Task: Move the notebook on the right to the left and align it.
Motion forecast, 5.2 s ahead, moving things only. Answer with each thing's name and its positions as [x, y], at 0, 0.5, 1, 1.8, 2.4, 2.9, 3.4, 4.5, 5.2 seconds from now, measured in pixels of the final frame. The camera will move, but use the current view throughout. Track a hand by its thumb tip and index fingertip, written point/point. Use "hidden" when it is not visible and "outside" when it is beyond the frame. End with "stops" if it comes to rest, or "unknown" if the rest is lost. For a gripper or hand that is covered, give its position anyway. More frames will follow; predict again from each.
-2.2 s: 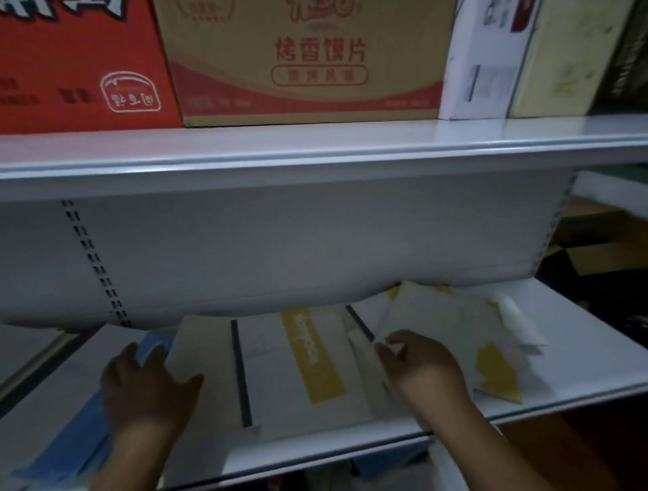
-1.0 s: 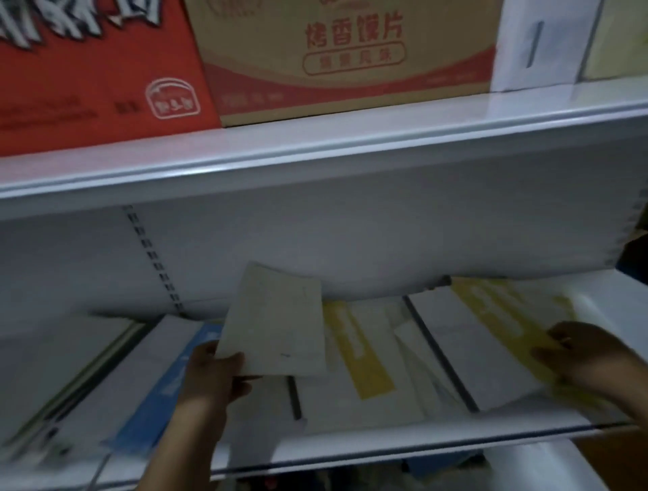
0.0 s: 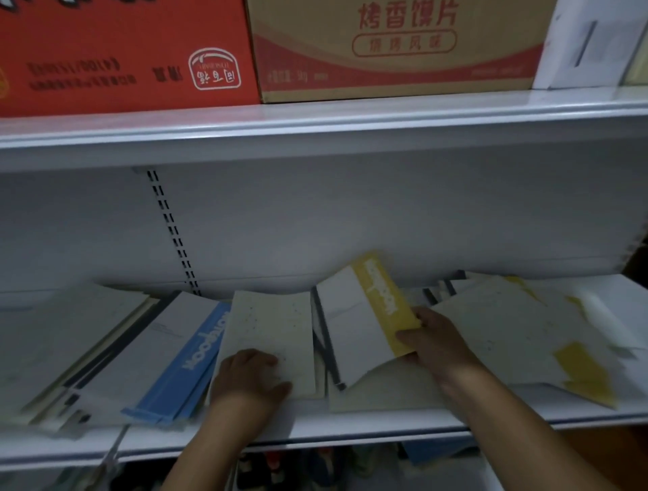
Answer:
cream speckled notebook: [269, 342] [281, 339] [267, 336] [275, 358] [234, 301] [396, 339] [402, 323] hidden hidden
white notebook with yellow band: [364, 319] [447, 260] [435, 274] [433, 278] [471, 272] [521, 282] [328, 312] [266, 348] [266, 348]
white notebook with yellow band: [329, 359] [386, 264] [375, 280] [372, 286] [407, 270] [454, 274] [279, 327] hidden hidden
cream speckled notebook: [498, 332] [498, 332] [498, 332] [498, 332] [498, 332] [498, 332] [498, 332] [409, 343] [400, 340]
left hand: [290, 374]/[277, 349] [265, 353]/[256, 327] [331, 425]/[311, 354] [316, 463]/[305, 447] [206, 314]/[217, 314] [465, 412]/[432, 386] [264, 342]/[254, 329] [373, 357]/[354, 317] [364, 351]/[330, 316]
right hand: [398, 336]/[390, 320] [475, 294]/[487, 285] [469, 303]/[475, 293] [466, 305]/[472, 296] [500, 307]/[508, 298] [565, 322]/[565, 305] [351, 343]/[352, 323] [458, 355]/[449, 338] [439, 347]/[444, 352]

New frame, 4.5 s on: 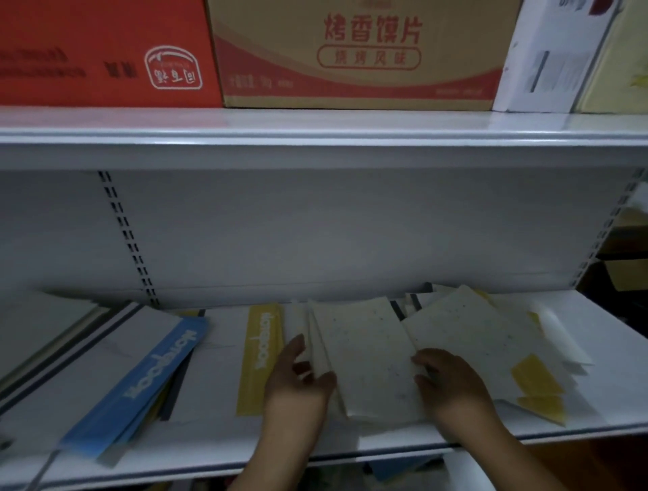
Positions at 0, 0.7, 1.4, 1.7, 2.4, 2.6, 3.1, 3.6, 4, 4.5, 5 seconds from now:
cream speckled notebook: [367, 359] [358, 356] [366, 349] [380, 348] [381, 351] hidden hidden hidden hidden hidden hidden
cream speckled notebook: [474, 342] [474, 342] [474, 341] [493, 343] [535, 324] [389, 342] [386, 340] [382, 347] [382, 347] hidden hidden
white notebook with yellow band: hidden hidden hidden hidden [541, 366] [541, 366] [528, 362] [309, 340] [260, 365] [242, 356] [242, 356]
cream speckled notebook: hidden hidden hidden hidden hidden hidden hidden [487, 352] [497, 343] [382, 342] [366, 339]
left hand: [331, 373]/[314, 331] [323, 367]/[292, 329] [343, 401]/[312, 335] [355, 400]/[324, 336] [346, 353]/[329, 332] [324, 328]/[331, 310] [373, 376]/[372, 358] [276, 343]/[279, 327] [232, 374]/[227, 330] [289, 377]/[284, 348] [291, 374]/[285, 347]
right hand: [418, 370]/[411, 352] [398, 363]/[405, 367] [419, 409]/[416, 347] [466, 412]/[444, 358] [554, 343]/[532, 321] [412, 378]/[389, 369] [483, 406]/[497, 359] [282, 421]/[267, 398] [448, 357]/[477, 332] [425, 373]/[401, 366] [481, 359]/[507, 342]

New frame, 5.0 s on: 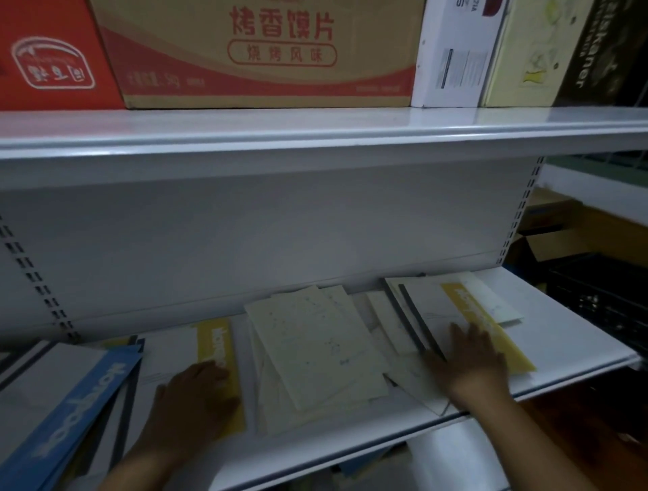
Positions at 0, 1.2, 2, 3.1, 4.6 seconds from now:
white notebook with yellow band: [461, 326] [173, 387] [184, 387] stops
cream speckled notebook: hidden [441, 311] [436, 311] [313, 342] hidden
cream speckled notebook: hidden hidden hidden [433, 321] [334, 334]
left hand: [239, 392]/[231, 364] [199, 372]/[197, 347] [336, 342]/[346, 341] [318, 338]/[310, 324] [344, 380]/[345, 350]
right hand: [425, 344]/[447, 324] [396, 347]/[411, 333] [455, 335]/[448, 345] [387, 355]/[386, 370] [367, 366]/[349, 368]

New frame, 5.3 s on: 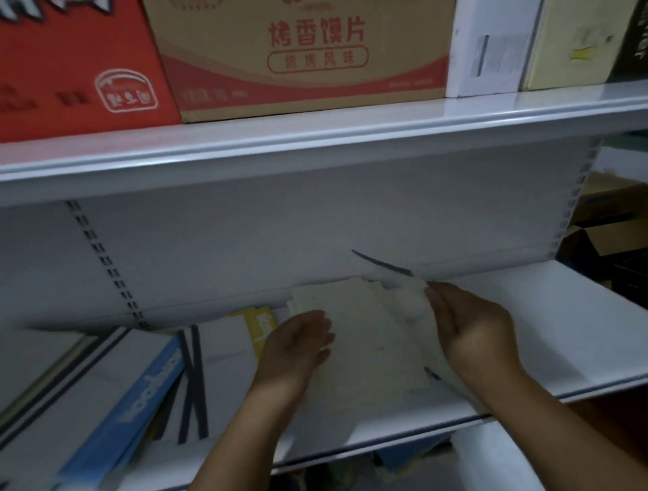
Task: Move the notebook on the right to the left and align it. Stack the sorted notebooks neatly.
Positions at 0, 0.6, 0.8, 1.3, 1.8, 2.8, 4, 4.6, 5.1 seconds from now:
white notebook with yellow band: [415, 299] [228, 364] [227, 358] [235, 365] [235, 365] [235, 365] hidden hidden hidden
cream speckled notebook: hidden [470, 339] [480, 338] [485, 364] [494, 301] [359, 328] hidden hidden hidden
white notebook with yellow band: [417, 302] [417, 302] [417, 302] [417, 302] [417, 302] [486, 270] hidden hidden hidden
stack of cream notebooks: hidden hidden hidden hidden hidden hidden [359, 337] [397, 338] [428, 295]
left hand: [327, 320]/[332, 314] [211, 395]/[200, 363] [250, 383]/[234, 369] [386, 355]/[375, 333] [375, 349]/[366, 325] [375, 353]/[363, 329] [324, 309]/[306, 320] [390, 319]/[379, 306] [433, 307]/[376, 271]
right hand: [436, 280]/[422, 281] [373, 329]/[385, 306] [412, 365]/[431, 332] [479, 427]/[465, 364] [518, 328]/[494, 300] [524, 282]/[523, 270] [396, 328]/[399, 339] [430, 326]/[413, 300] [456, 289]/[459, 259]

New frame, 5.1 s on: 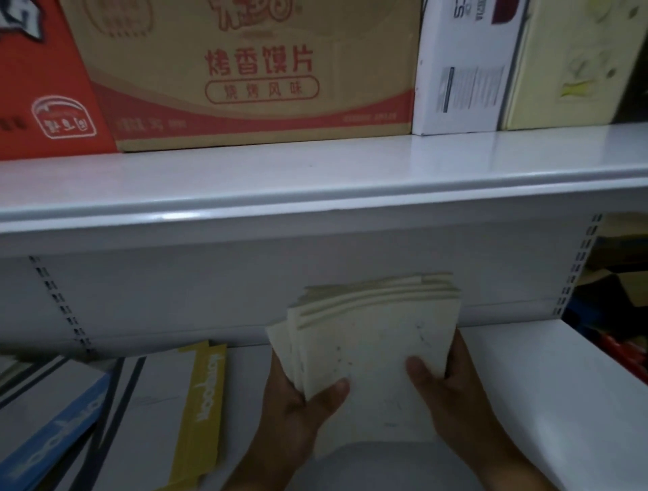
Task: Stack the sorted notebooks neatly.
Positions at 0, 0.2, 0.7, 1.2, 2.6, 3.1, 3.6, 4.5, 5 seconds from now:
stack of cream notebooks: [375, 364] [383, 382] [382, 379] [373, 368] [356, 373] stops
stack of yellow-banded notebooks: [157, 420] [157, 420] [157, 420] [157, 420] [161, 418] [159, 419] [181, 429] [134, 425] [153, 412]
left hand: [359, 391]/[315, 329] [361, 405]/[329, 340] [375, 382]/[330, 315] [360, 432]/[336, 364] [120, 435]/[104, 426] [120, 432]/[116, 408] [125, 426]/[132, 404] [120, 419]/[132, 368] [152, 470]/[135, 419]
right hand: [402, 365]/[414, 325] [409, 386]/[411, 338] [417, 368]/[414, 324] [399, 371]/[399, 350] [166, 403]/[191, 384] [181, 400]/[192, 397] [197, 419]/[222, 382] [105, 486]/[182, 392] [178, 419]/[212, 378]

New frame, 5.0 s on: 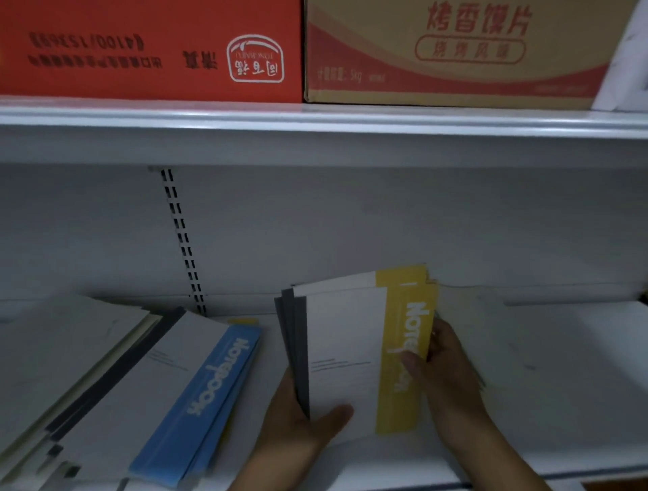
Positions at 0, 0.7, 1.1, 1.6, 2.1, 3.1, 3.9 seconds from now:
stack of yellow-banded notebooks: [362, 359] [385, 364] [384, 361] outside outside hidden [544, 325]
stack of blue-banded notebooks: [160, 395] [160, 395] [160, 395] hidden hidden [196, 380] [340, 336]
left hand: [353, 413]/[331, 367] [367, 409]/[338, 351] [336, 402]/[326, 364] [513, 346]/[495, 316] [422, 350]/[426, 335] [126, 431]/[120, 449] [298, 352]/[288, 319]
right hand: [391, 366]/[404, 331] [414, 382]/[426, 343] [411, 381]/[407, 339] outside outside/[623, 305] [197, 370]/[202, 372] [349, 367]/[351, 333]

